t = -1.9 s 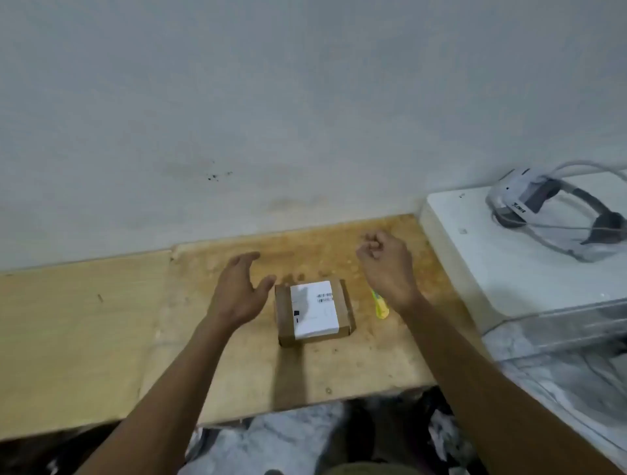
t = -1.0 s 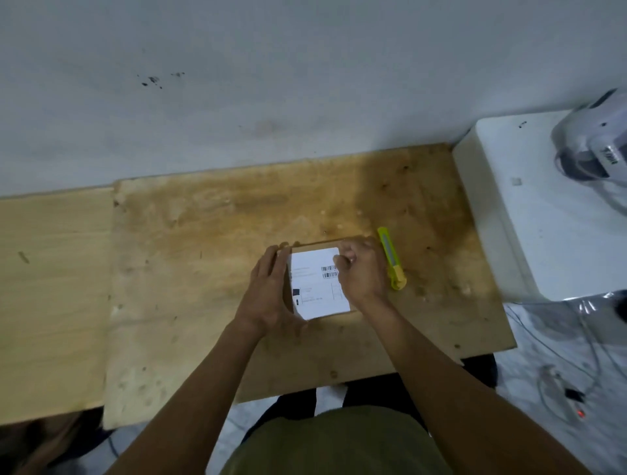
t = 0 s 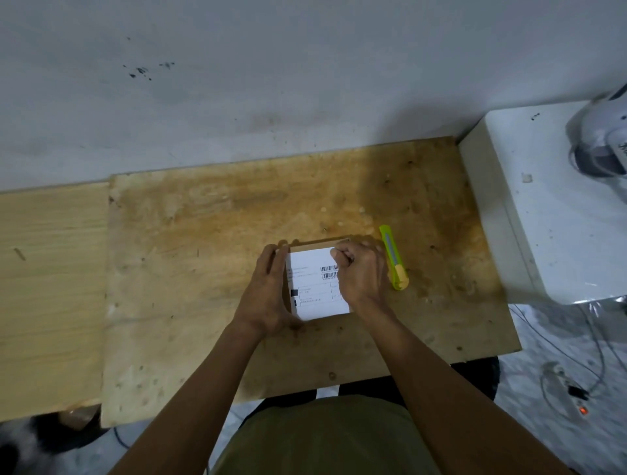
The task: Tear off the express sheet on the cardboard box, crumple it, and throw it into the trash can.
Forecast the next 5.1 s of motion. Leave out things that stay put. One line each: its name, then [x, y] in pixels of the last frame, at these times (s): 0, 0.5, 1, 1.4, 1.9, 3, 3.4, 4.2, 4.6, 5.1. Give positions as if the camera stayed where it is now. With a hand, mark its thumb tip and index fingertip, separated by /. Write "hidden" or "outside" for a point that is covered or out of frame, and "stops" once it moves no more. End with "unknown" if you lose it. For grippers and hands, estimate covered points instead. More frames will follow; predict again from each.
white shipping label: [318, 283] [317, 283] [317, 283] [317, 287] [317, 287] [316, 287] [317, 290] [315, 291] [320, 300] [319, 305]
left hand: [308, 325]/[285, 241] [310, 325]/[285, 241] [310, 325]/[285, 242] [309, 327]/[286, 244] [306, 333]/[282, 245] [301, 335]/[278, 246] stops
right hand: [337, 253]/[333, 253] [342, 255]/[342, 249] [336, 252]/[335, 254] [336, 261]/[334, 268] [323, 256]/[321, 242] [336, 260]/[324, 254] [325, 266]/[322, 264] [338, 275]/[326, 269] [337, 283]/[335, 285] [336, 304]/[335, 308]

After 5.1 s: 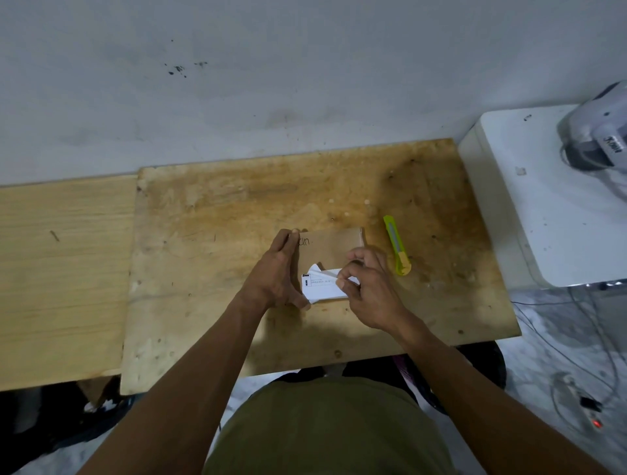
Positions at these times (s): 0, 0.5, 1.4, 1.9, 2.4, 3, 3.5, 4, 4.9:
white shipping label: [326, 283] [327, 288] [339, 300] [337, 289] [331, 290] [328, 292] [357, 321] [367, 306] [514, 358]
left hand: [309, 313]/[293, 231] [299, 310]/[293, 228] [297, 310]/[295, 235] [296, 309]/[296, 233] [295, 311]/[296, 234] [295, 311]/[295, 235] [294, 311]/[295, 234] [302, 313]/[294, 230] [519, 342]/[498, 337]
right hand: [342, 280]/[342, 284] [344, 289]/[345, 291] [361, 316]/[358, 319] [370, 283]/[362, 277] [354, 288]/[358, 291] [365, 304]/[356, 303] [386, 344]/[383, 344] [386, 317]/[384, 320] [539, 352]/[531, 355]

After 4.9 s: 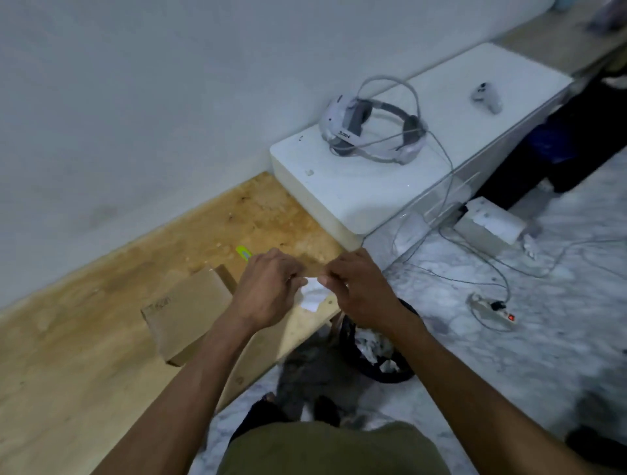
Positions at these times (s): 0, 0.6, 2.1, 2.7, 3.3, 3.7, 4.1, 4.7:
white shipping label: [313, 292] [339, 283] [524, 308] [534, 312] [516, 292] [466, 284] [424, 292] [414, 297]
left hand: [305, 279]/[298, 284] [299, 250]/[305, 253] [536, 306]/[541, 307] [535, 302]/[528, 296] [503, 271]/[507, 276] [433, 258]/[437, 260] [394, 268]/[396, 270] [402, 286]/[401, 287]
right hand: [323, 278]/[327, 284] [404, 281]/[398, 284] [529, 307]/[517, 302] [539, 302]/[527, 307] [522, 279]/[512, 281] [501, 285]/[498, 290] [460, 309]/[456, 309] [429, 305]/[428, 302]

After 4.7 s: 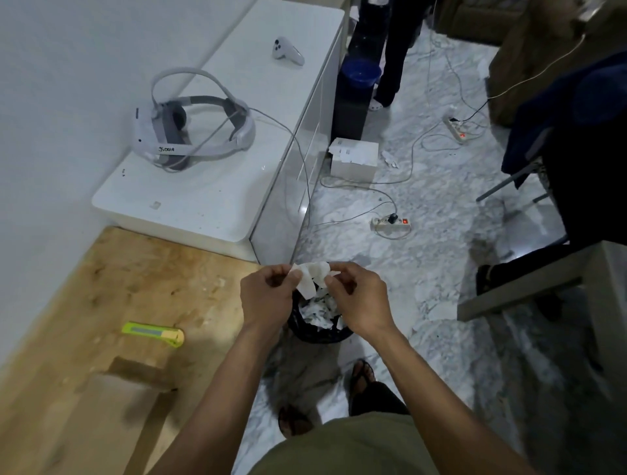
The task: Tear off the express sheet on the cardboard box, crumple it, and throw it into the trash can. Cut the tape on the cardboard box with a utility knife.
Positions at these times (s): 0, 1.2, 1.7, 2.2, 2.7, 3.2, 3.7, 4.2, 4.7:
white shipping label: [311, 276] [341, 267] [325, 269] [332, 266] hidden hidden hidden hidden hidden
left hand: [298, 271]/[297, 272] [321, 268]/[317, 270] [313, 270]/[308, 270] [314, 255]/[306, 257] [306, 254]/[303, 253] [223, 424]/[215, 424] outside [148, 423]/[61, 411] [141, 434]/[66, 404]
right hand: [327, 274]/[325, 271] [360, 259]/[365, 264] [340, 267]/[342, 268] [351, 253]/[351, 250] [340, 231]/[335, 228] [261, 349]/[254, 340] [157, 396]/[152, 395] [147, 341]/[146, 326] [157, 344]/[151, 335]

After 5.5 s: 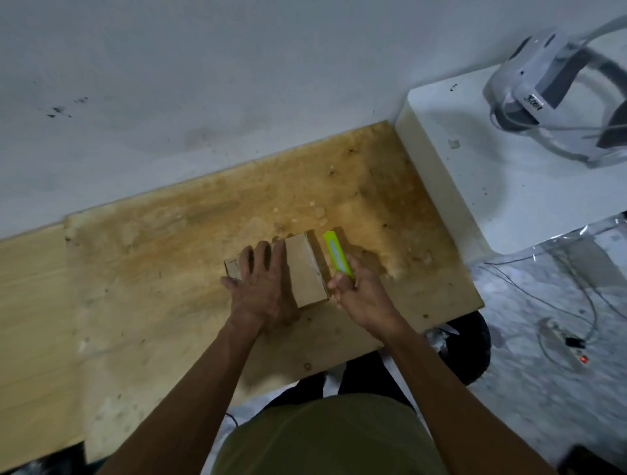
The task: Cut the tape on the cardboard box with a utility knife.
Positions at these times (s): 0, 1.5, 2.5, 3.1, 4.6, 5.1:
yellow-green utility knife: [340, 260] [338, 249] [322, 254] [319, 253] [326, 282] [329, 293]
right hand: [339, 275]/[334, 256] [337, 261]/[333, 258] [326, 261]/[322, 231] [324, 267]/[321, 233] [332, 303]/[324, 261] [338, 316]/[333, 276]

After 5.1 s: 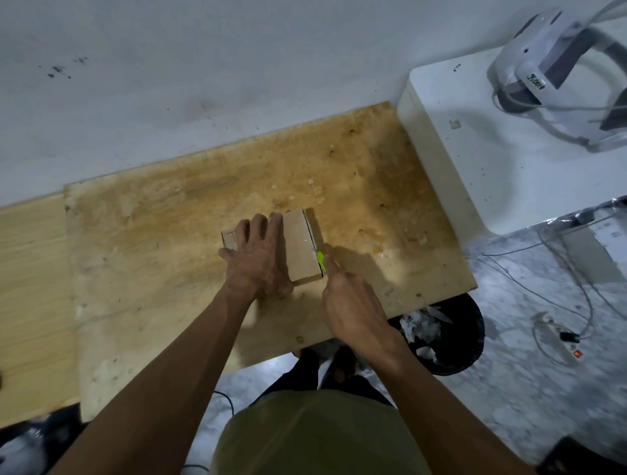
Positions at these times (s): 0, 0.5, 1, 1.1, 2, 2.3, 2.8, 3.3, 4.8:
small brown cardboard box: [272, 253] [273, 254] [274, 253] [275, 254] [268, 258] [267, 261] [287, 255] [285, 256] [282, 256]
yellow-green utility knife: [323, 266] [326, 271] [344, 237] [340, 218] [292, 199] [298, 212] [327, 234] [323, 222] [257, 214]
left hand: [290, 293]/[279, 216] [291, 293]/[280, 217] [290, 291]/[278, 216] [291, 290]/[278, 215] [266, 262]/[210, 280] [271, 260]/[217, 275] [302, 288]/[233, 229] [293, 304]/[243, 226] [292, 302]/[241, 235]
right hand: [330, 287]/[328, 248] [336, 292]/[330, 254] [344, 246]/[349, 243] [338, 232]/[344, 236] [296, 225]/[299, 215] [302, 237]/[308, 234] [311, 257]/[322, 270] [308, 237]/[324, 250] [262, 210]/[252, 207]

